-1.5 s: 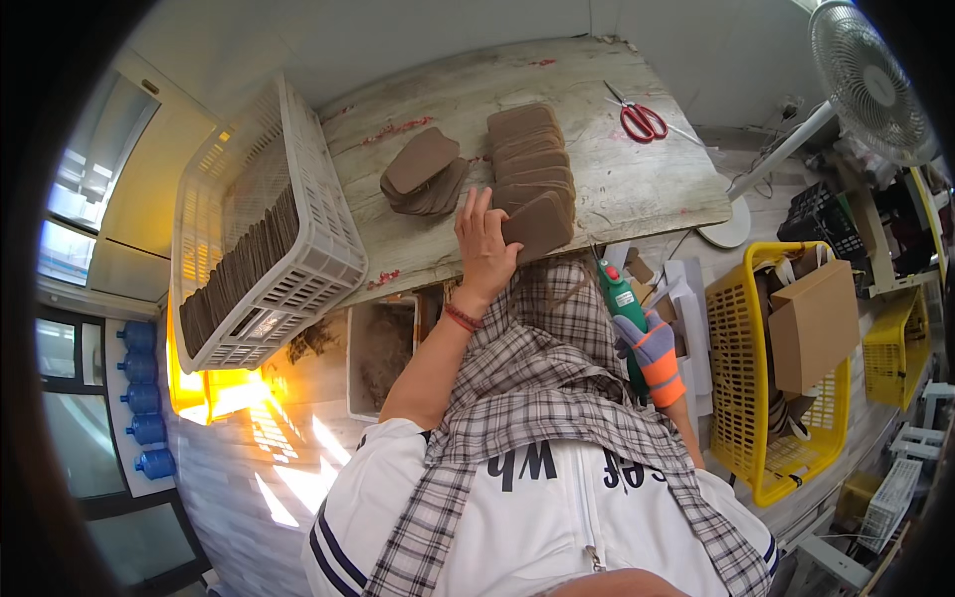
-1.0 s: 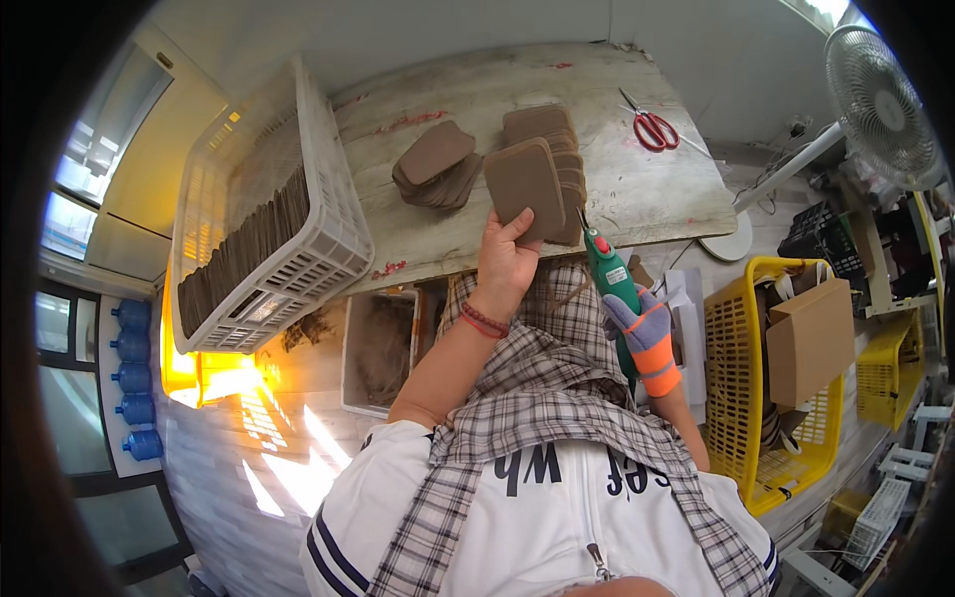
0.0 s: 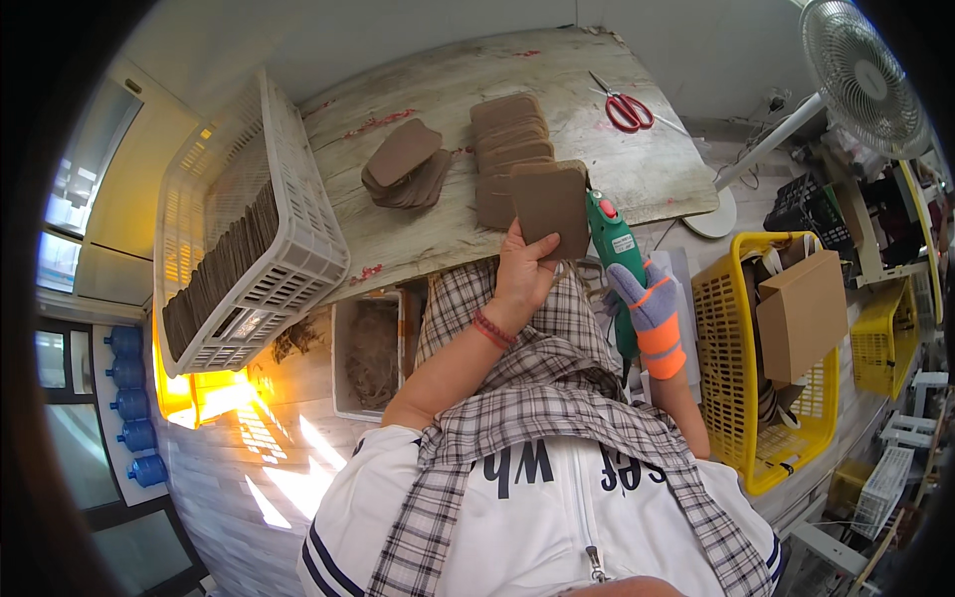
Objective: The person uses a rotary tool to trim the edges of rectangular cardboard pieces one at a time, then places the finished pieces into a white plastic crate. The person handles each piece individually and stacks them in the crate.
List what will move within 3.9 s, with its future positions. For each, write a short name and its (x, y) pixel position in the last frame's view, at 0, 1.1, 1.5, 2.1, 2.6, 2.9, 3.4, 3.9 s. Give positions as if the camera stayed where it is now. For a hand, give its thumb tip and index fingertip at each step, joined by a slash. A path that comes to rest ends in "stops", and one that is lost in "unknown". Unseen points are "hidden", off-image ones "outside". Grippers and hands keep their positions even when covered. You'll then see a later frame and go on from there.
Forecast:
green electric trimming tool: (618, 254) (597, 282) (595, 293) (582, 303) (561, 293) (588, 291) (604, 297) (602, 301)
brown rectangular cardboard piece: (549, 209) (527, 266) (493, 258) (499, 277) (509, 300) (462, 245) (409, 149) (402, 157)
left hand: (559, 236)/(548, 203) (506, 279)/(521, 245) (481, 250)/(473, 239) (496, 261)/(494, 251) (516, 285)/(525, 255) (449, 229)/(445, 207) (427, 176)/(409, 142) (503, 215)/(509, 172)
right hand: (611, 268)/(614, 268) (592, 302)/(598, 298) (594, 312)/(598, 312) (582, 322)/(585, 315) (559, 311)/(566, 304) (588, 309)/(591, 304) (600, 310)/(604, 308) (600, 317)/(602, 314)

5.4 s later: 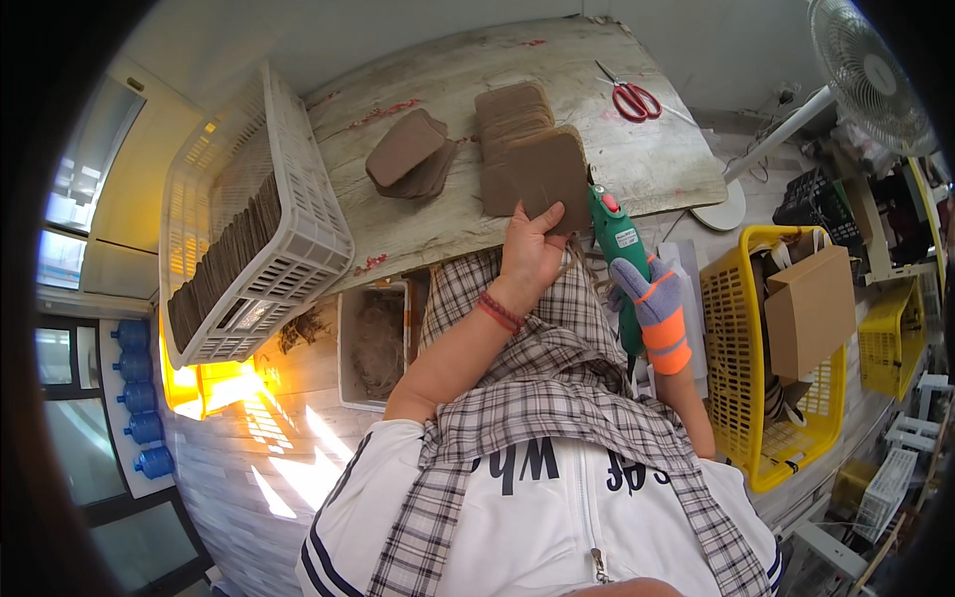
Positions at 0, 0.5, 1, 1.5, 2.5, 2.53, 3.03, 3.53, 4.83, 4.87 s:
green electric trimming tool: (622, 246) (634, 253) (616, 274) (607, 280) (575, 288) (573, 287) (583, 293) (597, 286) (605, 255) (604, 254)
brown rectangular cardboard piece: (546, 181) (548, 204) (533, 238) (505, 244) (520, 293) (520, 293) (499, 268) (396, 140) (401, 146) (401, 146)
brown rectangular cardboard piece: (500, 190) (500, 190) (500, 190) (500, 190) (500, 190) (500, 190) (500, 190) (500, 190) (512, 150) (514, 149)
left hand: (562, 206)/(548, 179) (542, 228)/(539, 199) (519, 253)/(530, 220) (490, 240)/(489, 224) (524, 275)/(530, 252) (525, 273)/(530, 248) (498, 253)/(495, 231) (372, 138)/(356, 127) (522, 175)/(511, 160) (524, 174)/(513, 159)
right hand: (615, 261)/(619, 262) (628, 271)/(630, 270) (610, 294)/(617, 286) (605, 298)/(609, 296) (575, 307)/(579, 298) (575, 306)/(579, 297) (582, 312)/(588, 300) (595, 305)/(602, 301) (597, 272)/(603, 264) (597, 271)/(603, 263)

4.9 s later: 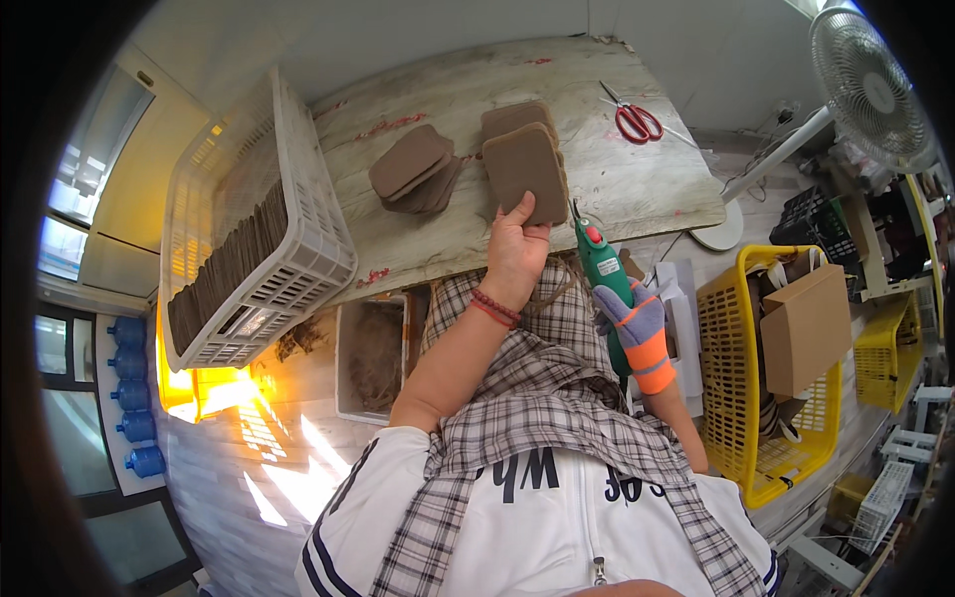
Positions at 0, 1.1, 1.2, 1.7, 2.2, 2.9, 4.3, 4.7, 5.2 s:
green electric trimming tool: (604, 275) (634, 272) (634, 279) (611, 292) (604, 302) (590, 315) (613, 307) (608, 295) (603, 276)
brown rectangular cardboard piece: (525, 175) (548, 217) (543, 220) (536, 261) (509, 267) (512, 286) (411, 152) stops
left hand: (528, 194)/(517, 179) (538, 235)/(536, 213) (529, 236)/(529, 214) (521, 270)/(528, 247) (494, 260)/(495, 247) (507, 273)/(510, 262) (513, 211)/(507, 182) (516, 216)/(504, 206) (535, 196)/(523, 179)
right hand: (597, 291)/(603, 283) (628, 290)/(631, 288) (628, 298)/(630, 293) (605, 311)/(611, 301) (604, 320)/(607, 317) (589, 332)/(593, 325) (608, 322)/(612, 323) (604, 309)/(608, 311) (597, 290)/(601, 287)

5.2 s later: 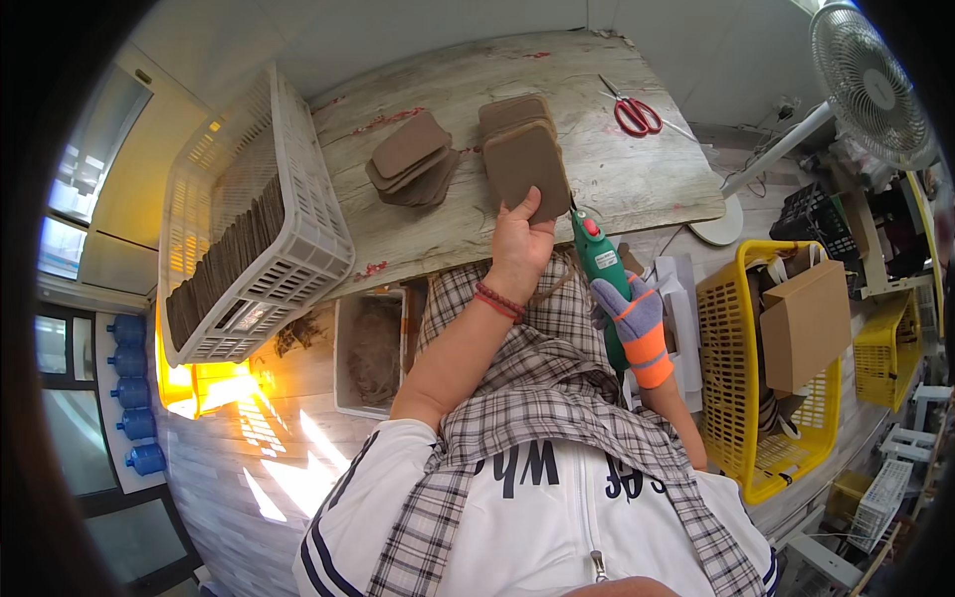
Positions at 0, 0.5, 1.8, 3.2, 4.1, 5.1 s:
green electric trimming tool: (603, 269) (622, 248) (599, 298) (607, 279) (612, 281) (622, 248)
brown rectangular cardboard piece: (527, 173) (564, 211) (501, 265) (399, 142) (407, 147) (407, 147)
brown rectangular cardboard piece: hidden (520, 190) (520, 190) (520, 190) (529, 189) (562, 203)
left hand: (534, 188)/(522, 171) (564, 226)/(558, 204) (488, 254)/(489, 240) (383, 147)/(370, 134) (520, 204)/(506, 195) (565, 222)/(565, 206)
right hand: (596, 283)/(600, 280) (614, 262)/(616, 267) (599, 317)/(603, 316) (602, 294)/(604, 292) (607, 293)/(611, 297) (614, 260)/(615, 262)

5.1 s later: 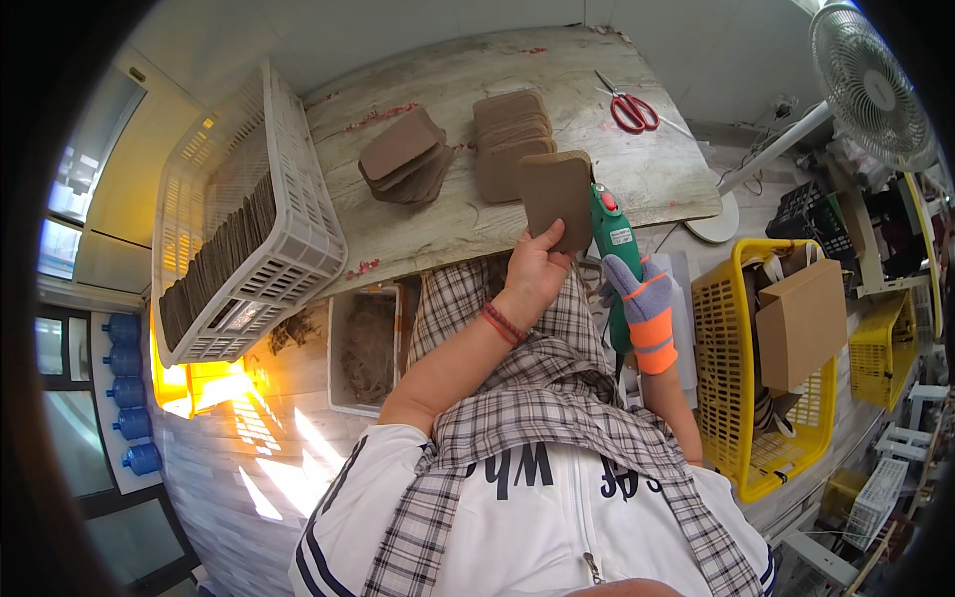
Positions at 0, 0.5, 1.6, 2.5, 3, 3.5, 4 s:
green electric trimming tool: (618, 246) (624, 271) (594, 299) (574, 302) (595, 276) (586, 278) (602, 277)
brown rectangular cardboard piece: (557, 201) (533, 214) (490, 256) (503, 292) (480, 232) (495, 220) (438, 182)
left hand: (560, 220)/(560, 203) (519, 229)/(522, 207) (481, 242)/(482, 230) (506, 277)/(510, 266) (464, 224)/(463, 216) (471, 224)/(470, 214) (415, 184)/(405, 169)
right hand: (609, 258)/(610, 261) (620, 289)/(623, 286) (594, 317)/(598, 313) (573, 321)/(577, 315) (588, 291)/(592, 290) (580, 295)/(584, 293) (595, 290)/(600, 291)

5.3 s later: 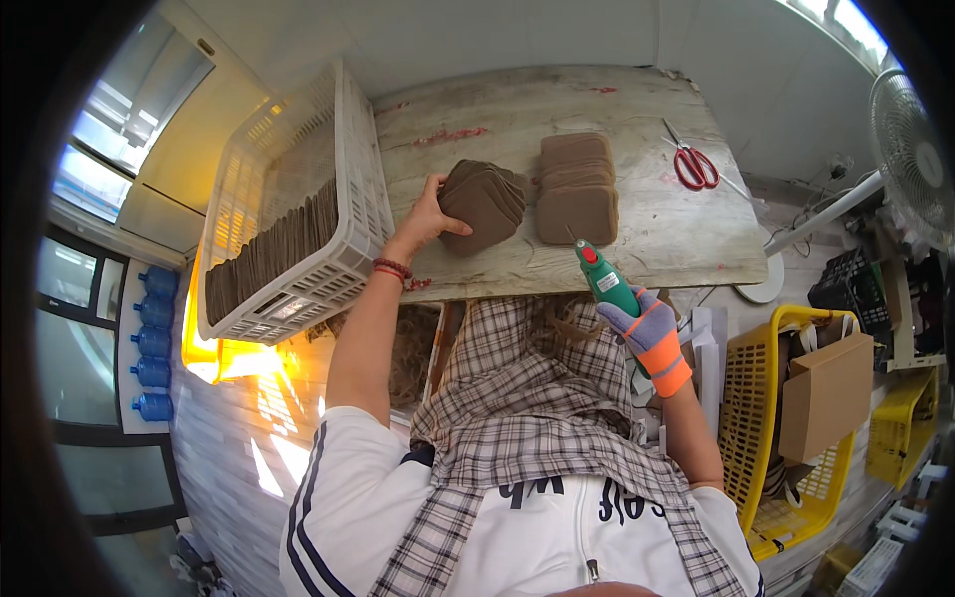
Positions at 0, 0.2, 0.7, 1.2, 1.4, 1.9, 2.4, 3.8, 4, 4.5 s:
green electric trimming tool: (609, 290) (599, 266) (624, 282) (614, 301) (634, 304) (647, 305) (642, 309) (650, 331) stops
thick stack of brown cardboard pieces: (480, 207) (482, 209) (466, 247) (473, 239) (413, 180) (311, 169) (341, 182) hidden hidden hidden
small stack of brown cardboard pieces: hidden (503, 174) (503, 174) (503, 174) (503, 174) (503, 174) (503, 174) (507, 182) (514, 196) (486, 179)
left hand: (472, 230)/(454, 180) (474, 231)/(459, 181) (444, 258)/(451, 212) (468, 251)/(464, 206) (398, 216)/(367, 153) (317, 164)/(308, 172) (363, 183)/(353, 186) (507, 190)/(473, 173) (513, 200)/(487, 187) (481, 189)/(472, 160)
right hand: (601, 308)/(614, 298) (589, 289)/(612, 274) (613, 301)/(628, 292) (612, 318)/(621, 312) (628, 324)/(636, 319) (643, 321)/(651, 327) (638, 324)/(646, 329) (638, 347)/(650, 342) stops

